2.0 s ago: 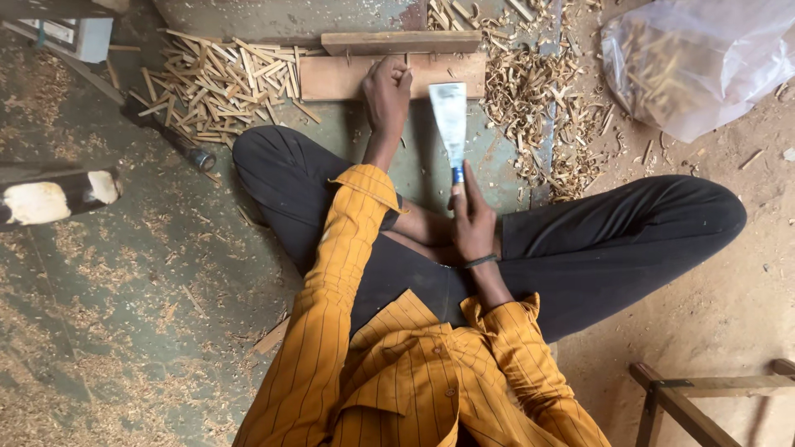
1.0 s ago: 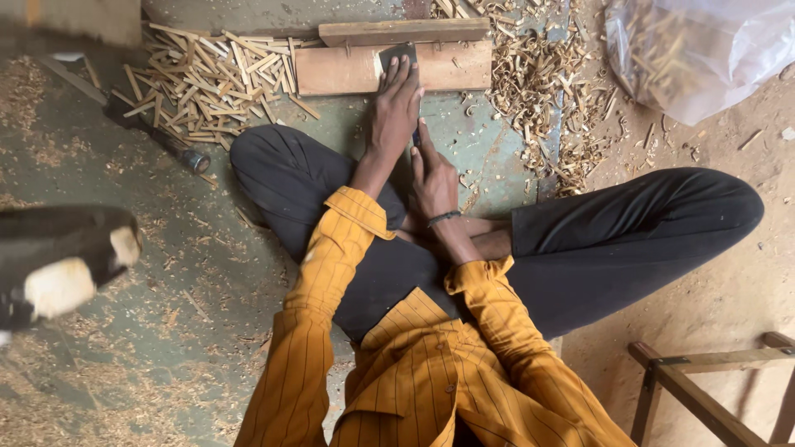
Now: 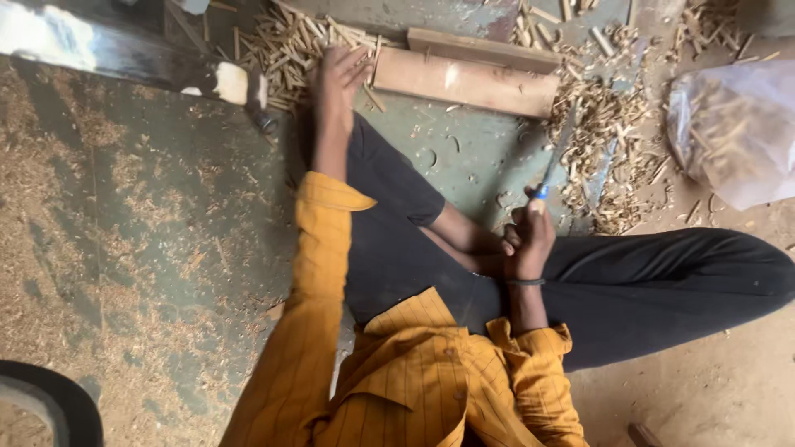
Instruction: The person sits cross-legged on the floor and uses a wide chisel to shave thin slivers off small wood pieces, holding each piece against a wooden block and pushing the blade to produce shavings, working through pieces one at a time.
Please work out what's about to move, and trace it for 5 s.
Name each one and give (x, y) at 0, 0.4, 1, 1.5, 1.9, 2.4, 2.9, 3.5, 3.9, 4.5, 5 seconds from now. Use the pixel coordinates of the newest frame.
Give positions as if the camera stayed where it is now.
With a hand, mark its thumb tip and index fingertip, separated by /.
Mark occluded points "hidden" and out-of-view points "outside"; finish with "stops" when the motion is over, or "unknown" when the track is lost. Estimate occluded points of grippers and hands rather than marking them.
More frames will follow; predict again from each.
wide chisel with blue collar and wooden handle: (548, 178) (559, 183) (546, 182) (546, 178) (550, 178) (549, 176) (488, 162) (472, 163) (473, 156) (470, 156) (485, 134)
left hand: (353, 55)/(363, 56) (544, 29)/(548, 16) (571, 3)/outside (431, 85)/(427, 82) (486, 76)/(482, 66) (491, 72)/(484, 67) (479, 123)/(480, 96) (482, 148)/(484, 118) (482, 147)/(483, 118) (484, 136)/(484, 111) (475, 97)/(485, 77)
right hand: (537, 208)/(530, 190) (538, 212)/(534, 195) (529, 211)/(525, 195) (525, 206)/(526, 195) (530, 205)/(532, 198) (529, 204)/(531, 194) (477, 201)/(502, 173) (470, 195)/(481, 168) (474, 196)/(484, 169) (470, 186)/(483, 159) (491, 163)/(488, 149)

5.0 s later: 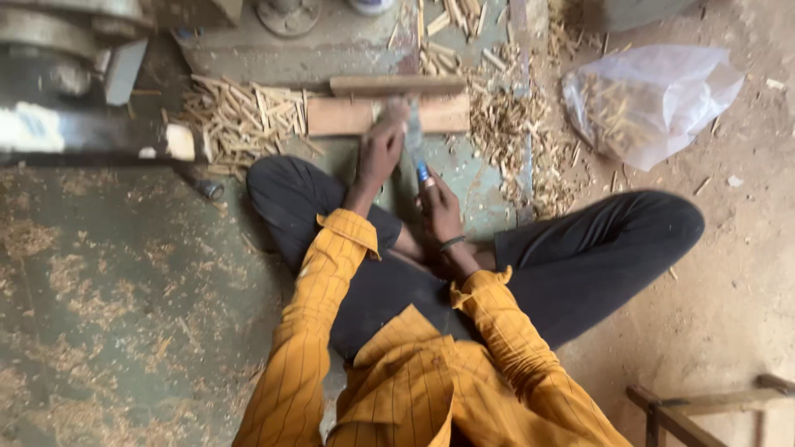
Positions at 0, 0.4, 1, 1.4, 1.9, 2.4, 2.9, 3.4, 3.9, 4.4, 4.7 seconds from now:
wide chisel with blue collar and wooden handle: (419, 156) (467, 182) (438, 182) (413, 177) (407, 153) (457, 176) (444, 178) (439, 174) (412, 169) (412, 153) (410, 166)
left hand: (402, 126)/(405, 108) (410, 103)/(402, 99) (401, 106)/(397, 103) (416, 166)/(413, 149) (413, 130)/(416, 113) (407, 110)/(404, 101) (410, 115)/(405, 106) (405, 118)/(400, 93) (420, 150)/(414, 128) (418, 135)/(415, 113) (416, 147)/(416, 128)
right hand: (431, 180)/(425, 169) (474, 206)/(462, 195) (440, 208)/(450, 183) (416, 205)/(424, 176) (408, 169)/(417, 144) (460, 207)/(467, 183) (448, 205)/(455, 181) (440, 201)/(450, 176) (416, 191)/(422, 165) (414, 176)/(422, 150) (415, 190)/(421, 167)

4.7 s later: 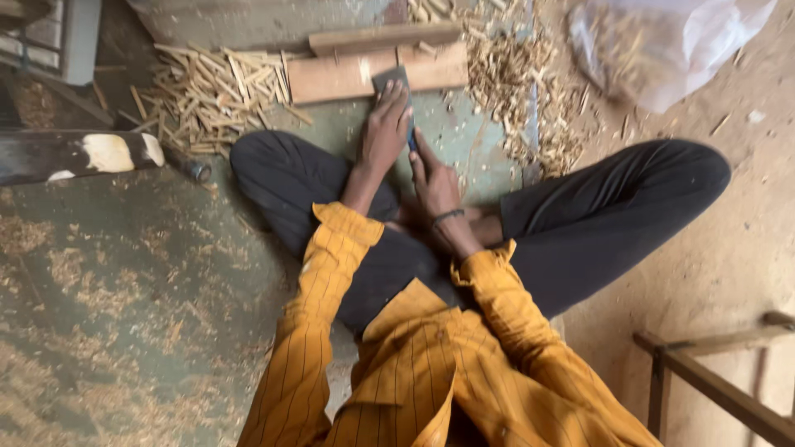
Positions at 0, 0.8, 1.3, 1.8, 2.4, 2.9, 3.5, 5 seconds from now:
wide chisel with blue collar and wooden handle: (405, 128) (444, 131) (497, 126) (510, 98) (557, 105) (583, 123) (556, 116) (584, 191)
small thin wood stick: (397, 57) (397, 57) (428, 86) (458, 152) hidden hidden hidden hidden
left hand: (410, 106)/(408, 84) (382, 73)/(378, 53) (427, 94)/(420, 92) (440, 157)/(445, 148) (295, 89)/(280, 78) (452, 66)/(412, 34) (437, 88)/(424, 40) (387, 160)/(372, 156)
right hand: (412, 153)/(416, 127) (447, 157)/(435, 146) (471, 161)/(480, 157) (477, 135)/(491, 122) (523, 127)/(526, 130) (542, 152)/(551, 150) (523, 147)/(528, 146) (590, 165)/(574, 120)

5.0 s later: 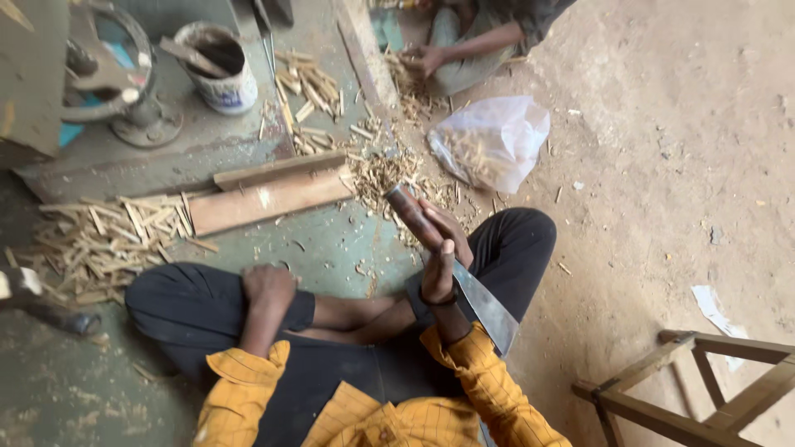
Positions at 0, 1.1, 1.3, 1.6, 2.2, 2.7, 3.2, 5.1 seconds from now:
wide chisel with blue collar and wooden handle: (456, 267) (457, 317) (472, 315) (475, 230) (387, 195) (397, 202) (389, 197) (429, 236)
left hand: (299, 277)/(284, 277) (431, 247)/(428, 252) (399, 231)/(403, 223) (314, 213)/(319, 210) (301, 198)/(316, 200) (297, 193)/(313, 199) (288, 196)/(305, 201) unknown
right hand: (453, 246)/(433, 215) (454, 289)/(437, 255) (473, 281)/(457, 249) (468, 199)/(451, 172) (363, 151)/(360, 135) (370, 157)/(362, 144) (368, 156)/(365, 142) (416, 255)/(416, 240)

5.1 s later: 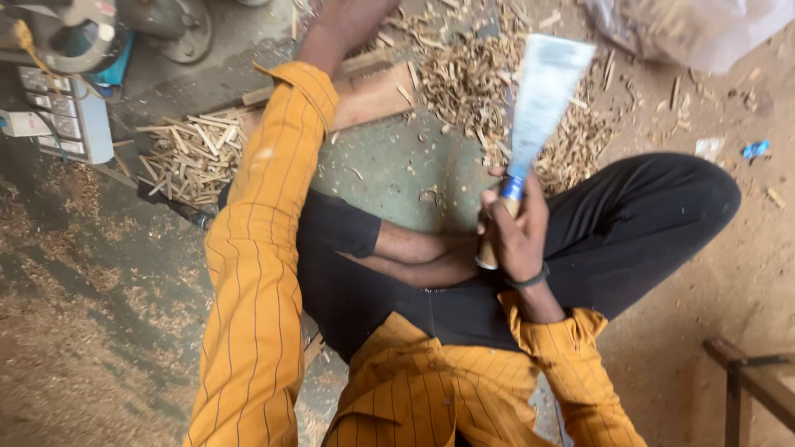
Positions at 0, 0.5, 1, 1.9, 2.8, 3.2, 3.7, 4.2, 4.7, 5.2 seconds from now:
wide chisel with blue collar and wooden handle: (518, 168) (501, 154) (458, 174) (390, 178) (431, 171) (449, 165) (430, 171) (388, 172) (377, 145) (444, 171)
small thin wood stick: hidden (335, 69) (344, 103) (354, 94) (354, 94) (363, 80) (358, 81) (357, 89) hidden hidden
right hand: (493, 194)/(500, 170) (480, 192)/(493, 172) (456, 211)/(462, 186) (390, 210)/(392, 172) (433, 202)/(441, 167) (449, 198)/(463, 162) (433, 203)/(444, 167) (395, 206)/(398, 169) (384, 177)/(386, 142) (442, 209)/(457, 173)

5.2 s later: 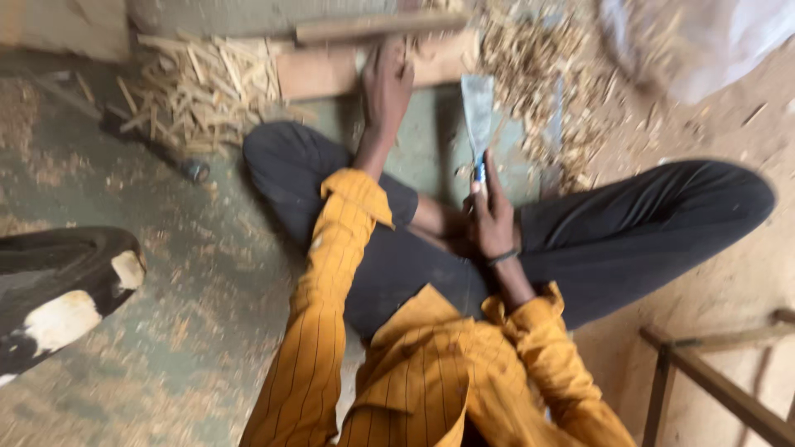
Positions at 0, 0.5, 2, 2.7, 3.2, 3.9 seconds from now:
wide chisel with blue collar and wooden handle: (479, 151) (475, 145) (511, 148) (497, 154) (485, 149) (439, 159)
small thin wood stick: hidden hidden (420, 113) (396, 77) (403, 59) (406, 59)
left hand: (409, 65)/(395, 37) (391, 66)/(384, 45) (424, 113)/(416, 102) (389, 53)/(386, 53) (410, 72)/(397, 59) (403, 97)/(389, 81)
right hand: (473, 188)/(490, 155) (472, 178)/(487, 145) (491, 182)/(497, 156) (481, 182)/(483, 161) (472, 182)/(476, 161) (444, 186)/(454, 150)

